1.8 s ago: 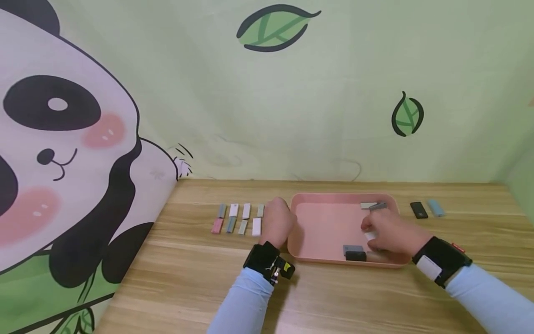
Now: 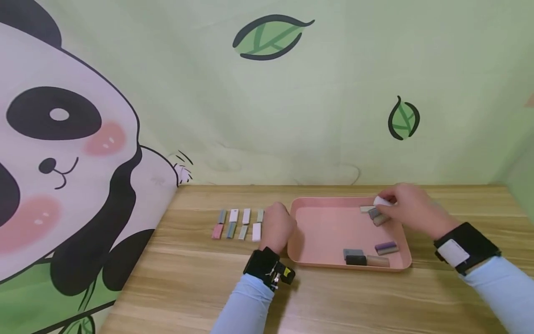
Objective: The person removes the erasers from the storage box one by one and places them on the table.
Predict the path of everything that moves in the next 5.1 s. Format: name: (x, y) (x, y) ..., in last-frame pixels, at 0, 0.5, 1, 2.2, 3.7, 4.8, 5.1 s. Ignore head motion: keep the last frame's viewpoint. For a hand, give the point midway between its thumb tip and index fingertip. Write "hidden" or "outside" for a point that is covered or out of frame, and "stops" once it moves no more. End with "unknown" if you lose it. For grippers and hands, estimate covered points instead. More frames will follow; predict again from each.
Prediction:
white eraser: (381, 201) (438, 188) (450, 204) (450, 213) (451, 208) stops
purple and gray eraser: (386, 248) (386, 248) (386, 248) (386, 248) (381, 248) (372, 241) (380, 215)
right hand: (365, 202) (418, 189) (433, 206) (430, 197) (365, 243) (356, 235) (360, 215)

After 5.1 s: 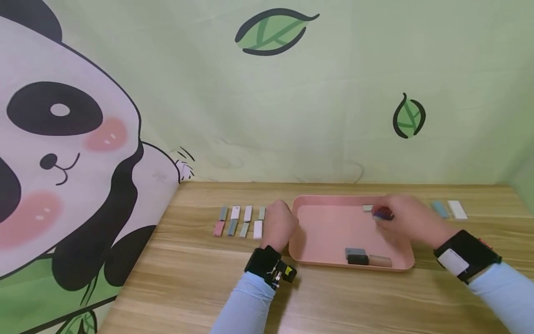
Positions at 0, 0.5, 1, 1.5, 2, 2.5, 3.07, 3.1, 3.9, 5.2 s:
purple and gray eraser: (383, 214) (418, 182) (472, 183) (483, 201) (481, 201) (479, 203) (476, 207) stops
tan eraser: (380, 261) (380, 261) (380, 261) (380, 261) (380, 261) (380, 261) (380, 261) (380, 261) (375, 259) (379, 242)
right hand: (362, 215) (397, 182) (446, 182) (458, 198) (457, 199) (456, 193) (381, 190) (377, 193) (356, 246) (363, 238)

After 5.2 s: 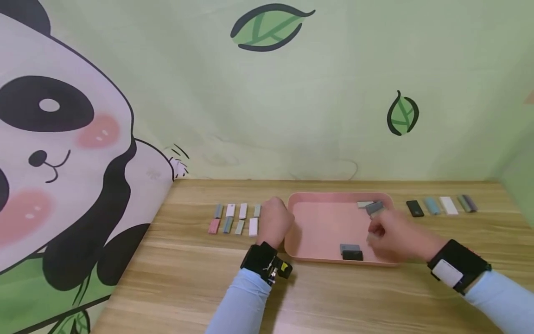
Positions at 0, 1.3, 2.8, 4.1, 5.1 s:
tan eraser: (373, 238) (487, 193) hidden (483, 203) (483, 203)
tan eraser: (379, 214) (379, 214) (379, 214) (374, 216) (371, 222)
right hand: (357, 233) (467, 187) (457, 183) (359, 214) (359, 220)

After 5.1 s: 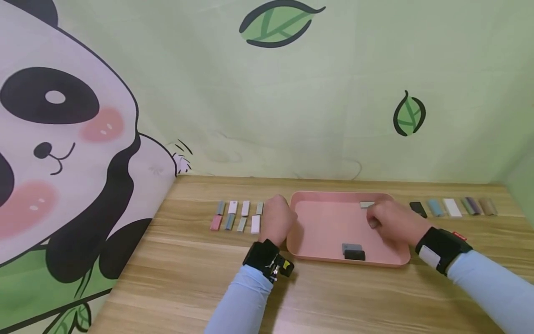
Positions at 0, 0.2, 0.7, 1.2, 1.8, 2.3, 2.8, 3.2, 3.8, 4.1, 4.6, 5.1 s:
tan eraser: (374, 223) (371, 227) (381, 223) (431, 198) (493, 222) (495, 225) (498, 226) stops
right hand: (362, 220) (357, 224) (363, 223) (409, 197) (471, 208) (472, 211) (476, 212) unknown

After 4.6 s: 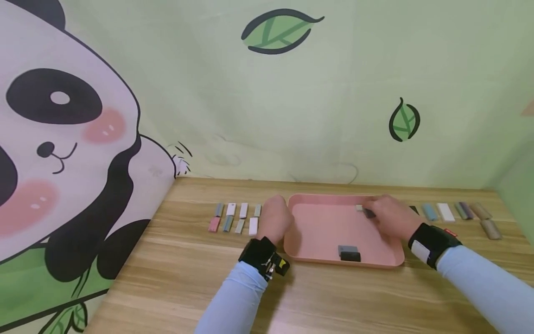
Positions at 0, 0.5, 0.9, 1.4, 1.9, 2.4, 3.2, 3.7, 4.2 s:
dark gray eraser: (369, 212) (367, 215) (368, 223) (384, 211) (459, 195) (469, 229) stops
right hand: (357, 208) (357, 211) (355, 222) (367, 211) (434, 197) (448, 221) (446, 222) (437, 213) (365, 200)

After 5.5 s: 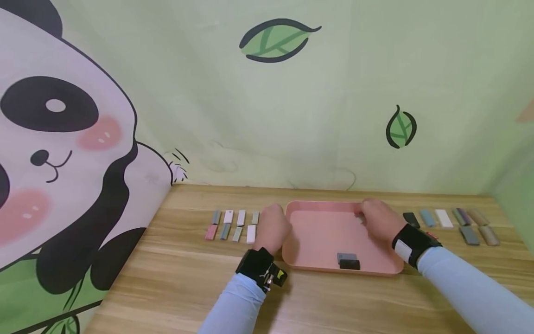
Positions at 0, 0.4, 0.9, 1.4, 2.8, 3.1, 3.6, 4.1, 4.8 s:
pale green eraser: (360, 216) (361, 222) (360, 231) (413, 209) hidden hidden (453, 235) stops
blue-gray eraser: (346, 257) (346, 257) (346, 257) (346, 257) (346, 257) (346, 257) (346, 257) (346, 254) (345, 246)
right hand: (348, 215) (348, 220) (347, 227) (395, 208) (430, 229) (412, 218) (348, 232) (335, 249) (333, 242)

